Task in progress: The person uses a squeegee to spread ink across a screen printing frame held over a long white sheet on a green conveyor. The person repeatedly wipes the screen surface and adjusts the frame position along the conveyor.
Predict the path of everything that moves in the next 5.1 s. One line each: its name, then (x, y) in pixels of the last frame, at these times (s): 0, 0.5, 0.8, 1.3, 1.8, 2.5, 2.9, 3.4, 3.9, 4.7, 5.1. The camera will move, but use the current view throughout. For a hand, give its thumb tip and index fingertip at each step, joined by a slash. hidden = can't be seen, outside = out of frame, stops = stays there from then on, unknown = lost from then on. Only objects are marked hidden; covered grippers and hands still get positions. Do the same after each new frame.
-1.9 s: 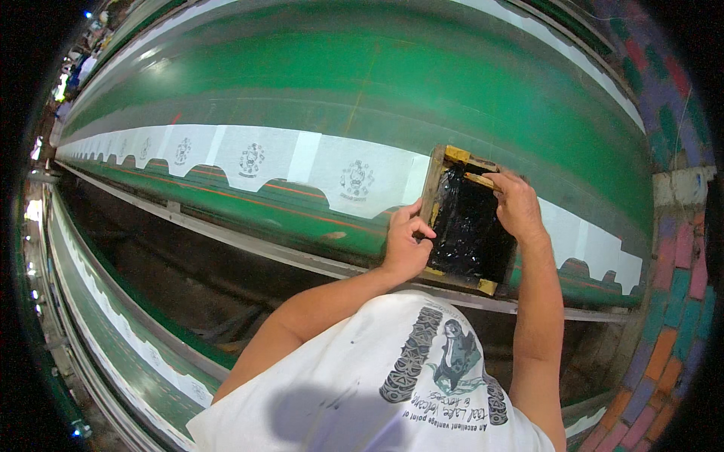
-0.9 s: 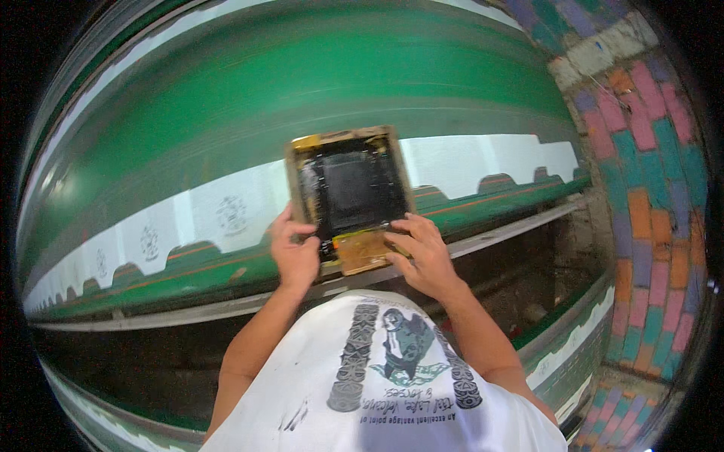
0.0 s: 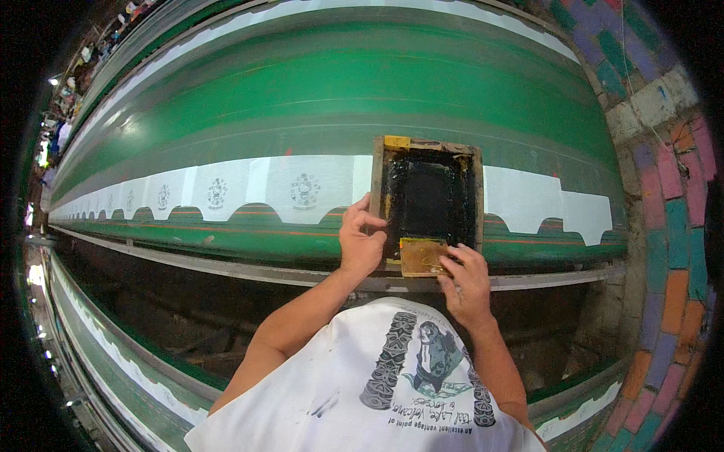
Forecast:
small wooden squeegee: (423, 257) (422, 252) (419, 202) (415, 208) (412, 252) (422, 253) stops
white cut fabric piece: (586, 215) (586, 215) (586, 215) (586, 215) (586, 215) (586, 215) (586, 215) (586, 215) (586, 215) (565, 207) (587, 221)
left hand: (379, 232)/(381, 225) (378, 232)/(379, 226) (373, 230)/(374, 223) (371, 231)/(373, 224) (370, 228)/(372, 215) (532, 258)/(534, 238) (531, 299)/(539, 286) (553, 296)/(553, 296) (571, 337)/(577, 327) (588, 260)/(590, 257) (575, 212)/(583, 206)
right hand: (443, 277)/(444, 259) (436, 270)/(419, 251) (435, 210)/(417, 201) (422, 218)/(409, 207) (410, 278)/(410, 255) (513, 305)/(520, 267) (527, 291)/(517, 281) (554, 264)/(541, 266) (559, 250)/(565, 250) (597, 196)/(599, 188) (599, 236)/(598, 234)

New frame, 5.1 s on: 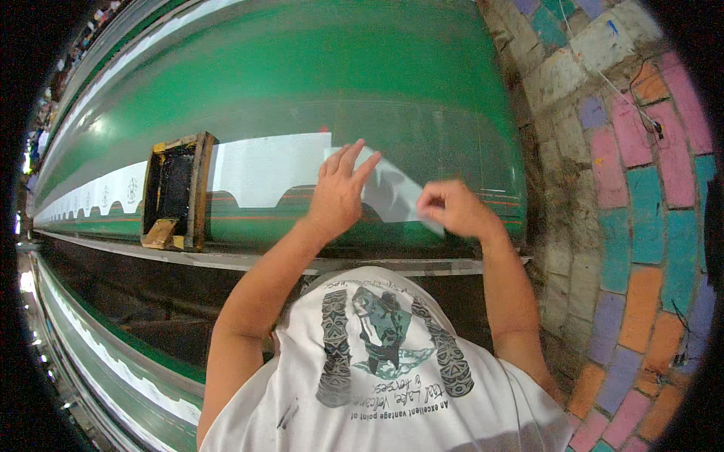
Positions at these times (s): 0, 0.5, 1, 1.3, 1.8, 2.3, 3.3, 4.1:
wooden screen printing frame: (178, 191) (178, 191) (178, 191) (178, 191) (178, 191) (178, 191) (178, 191) (198, 185)
white cut fabric piece: (391, 192) (398, 220) (396, 179) (394, 175) (396, 172) (378, 167) (455, 168) (455, 168)
left hand: (358, 181)/(371, 171) (340, 199)/(336, 191) (327, 154)/(320, 153) (325, 145)/(321, 145) (333, 146)/(320, 122) (448, 203)/(443, 156) (159, 183)/(155, 178) (171, 212)/(166, 206)
right hand: (424, 216)/(424, 212) (467, 212)/(466, 203) (459, 158)/(464, 161) (462, 158)/(467, 167) (459, 153)/(466, 163) (463, 147)/(461, 155) (458, 178)/(464, 160) (252, 250)/(247, 231)

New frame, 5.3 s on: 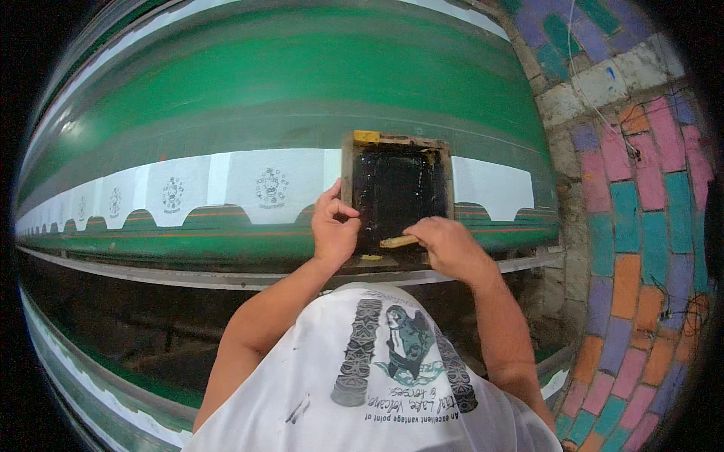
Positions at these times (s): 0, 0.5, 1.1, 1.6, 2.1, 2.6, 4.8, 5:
wooden screen printing frame: (397, 198) (397, 204) (395, 199) (409, 197) (498, 204) (506, 204) (561, 225) (575, 250)
small wooden squeegee: (404, 241) (402, 157) (396, 243) (404, 252) (404, 252) (492, 247) (526, 276) (526, 276)
left hand: (353, 220)/(353, 218) (348, 220)/(350, 219) (347, 221)/(353, 205) (357, 226)/(362, 216) (456, 226)/(464, 217) (468, 226)/(473, 221) (527, 245)/(530, 240) (550, 260)/(554, 254)
right hand: (426, 244)/(410, 232) (419, 162)/(402, 149) (414, 254)/(399, 239) (447, 256)/(451, 239) (515, 254)/(517, 241) (510, 265)/(511, 250) (584, 266)/(577, 254) (588, 275)/(582, 262)

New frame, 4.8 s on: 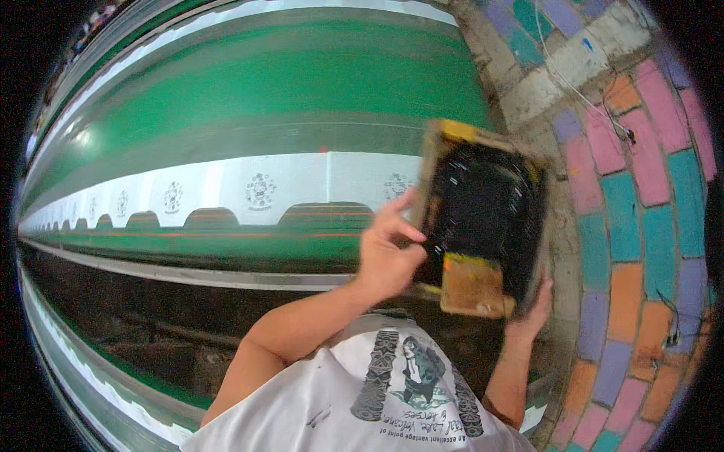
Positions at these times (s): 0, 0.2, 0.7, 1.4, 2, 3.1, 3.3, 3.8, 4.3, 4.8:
wooden screen printing frame: (481, 218) (519, 254) (549, 253) (552, 216) (557, 183) (476, 52) (470, 34) outside outside outside
left hand: (417, 247)/(414, 239) (470, 269)/(471, 261) (526, 267)/(532, 258) (522, 239)/(524, 227) (549, 202)/(550, 199) (480, 71)/(485, 76) (477, 52)/(481, 57) (463, 7)/(461, 5) outside outside
right hand: (541, 278)/(534, 261) (558, 289)/(550, 272) (569, 285)/(560, 275) (586, 238)/(567, 231) (577, 188)/(566, 187) (494, 45)/(483, 48) (483, 27)/(473, 31) outside outside outside

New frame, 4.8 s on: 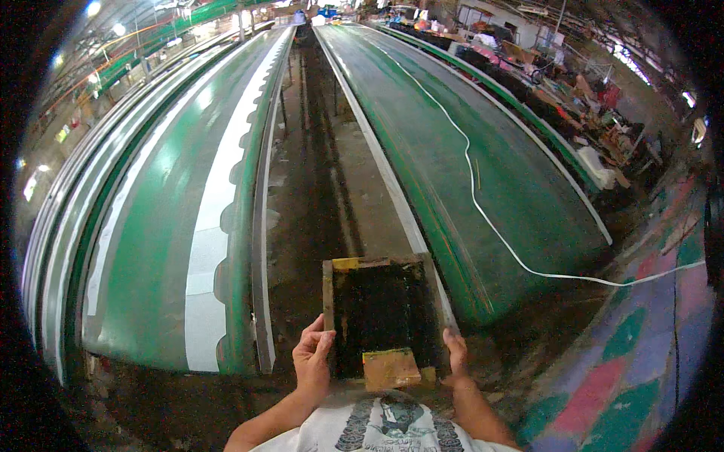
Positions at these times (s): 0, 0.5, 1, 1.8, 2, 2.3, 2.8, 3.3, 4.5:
wooden screen printing frame: (384, 322) (307, 307) (277, 253) (222, 290) (221, 303) (232, 296) (230, 292) (233, 288) (228, 296)
small wooden squeegee: (390, 368) (390, 368) (390, 368) (390, 368) (390, 368) (390, 368) (254, 285) (216, 282) (262, 283)
left hand: (328, 335)/(335, 338) (260, 342)/(268, 345) (251, 290)/(249, 286) (241, 334)/(224, 332) (243, 342)/(229, 341) (254, 328)/(244, 327) (256, 325)/(251, 324) (247, 326)/(238, 328) (255, 338)/(240, 335)
right hand: (443, 332)/(434, 335) (358, 288)/(348, 290) (327, 228)/(313, 240) (239, 245)/(232, 249) (240, 260)/(232, 264) (251, 254)/(242, 255) (272, 265)/(253, 281) (229, 268)/(223, 292) (261, 257)/(246, 255)

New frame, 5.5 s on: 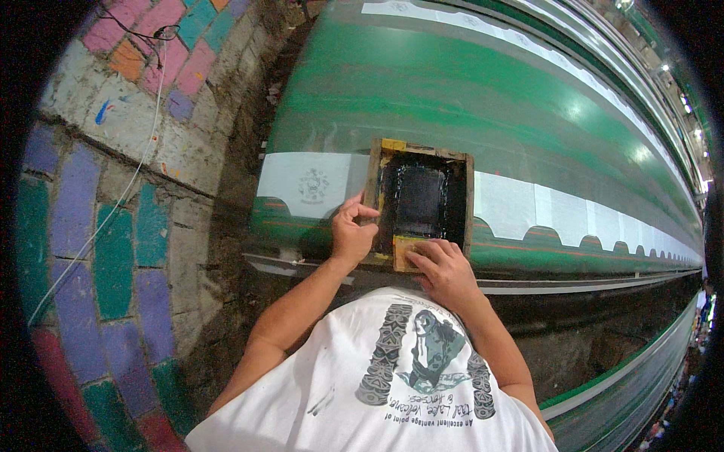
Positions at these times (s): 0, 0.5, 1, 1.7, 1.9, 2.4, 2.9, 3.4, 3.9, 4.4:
wooden screen printing frame: (419, 206) (423, 206) (423, 207) (418, 205) (446, 208) (506, 216) stops
small wooden squeegee: (416, 253) (422, 223) (423, 187) (416, 256) (443, 261) (443, 261) (509, 259) (511, 198) (510, 216) (508, 261)
left hand: (371, 226)/(373, 216) (378, 228)/(380, 221) (381, 227)/(384, 226) (370, 226)/(372, 220) (396, 228)/(399, 224) (463, 236)/(466, 232) stops
right hand: (418, 276)/(411, 254) (448, 233)/(415, 223) (443, 202)/(418, 182) (440, 265)/(448, 244) (479, 266)/(488, 249) (529, 272)/(535, 258) (510, 273)/(502, 257) (524, 205)/(507, 195) (519, 227)/(504, 213) (510, 278)/(502, 257)

